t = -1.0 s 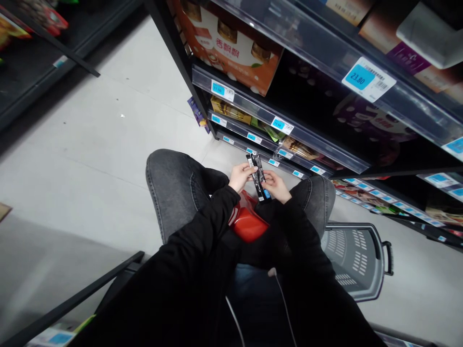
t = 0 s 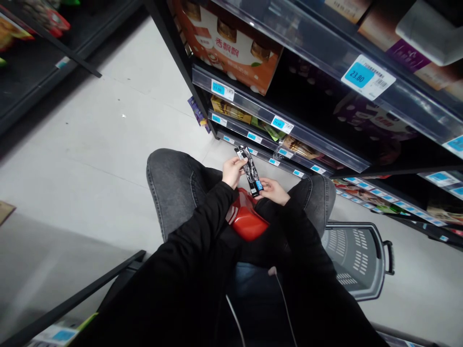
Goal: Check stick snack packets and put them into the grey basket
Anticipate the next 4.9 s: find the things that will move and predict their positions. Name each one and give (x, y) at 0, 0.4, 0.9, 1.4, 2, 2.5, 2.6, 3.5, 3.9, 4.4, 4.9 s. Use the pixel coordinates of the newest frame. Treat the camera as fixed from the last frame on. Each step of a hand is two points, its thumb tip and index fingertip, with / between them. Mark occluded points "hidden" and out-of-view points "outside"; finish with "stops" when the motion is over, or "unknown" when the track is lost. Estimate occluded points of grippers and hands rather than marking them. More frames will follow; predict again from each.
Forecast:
bunch of black stick snack packets: (250, 171) (251, 169) (253, 166) (252, 163) (255, 164) (256, 165) (256, 167) (244, 176) (252, 179) (258, 177) (261, 167)
left hand: (248, 159)/(247, 160) (253, 163)/(248, 159) (258, 172)/(250, 163) (258, 170)/(248, 159) (261, 170)/(252, 158) (261, 171)/(257, 163) (258, 166)/(256, 164) (233, 153)/(233, 157) (244, 156)/(243, 157) (254, 176)/(251, 166) (252, 164)/(250, 158)
right hand: (257, 194)/(255, 182) (259, 187)/(257, 179) (263, 184)/(259, 176) (260, 177)/(260, 181) (260, 177)/(261, 180) (258, 179)/(259, 181) (257, 180)/(259, 181) (247, 191)/(248, 189) (256, 185)/(258, 189) (265, 185)/(268, 186) (276, 170)/(279, 169)

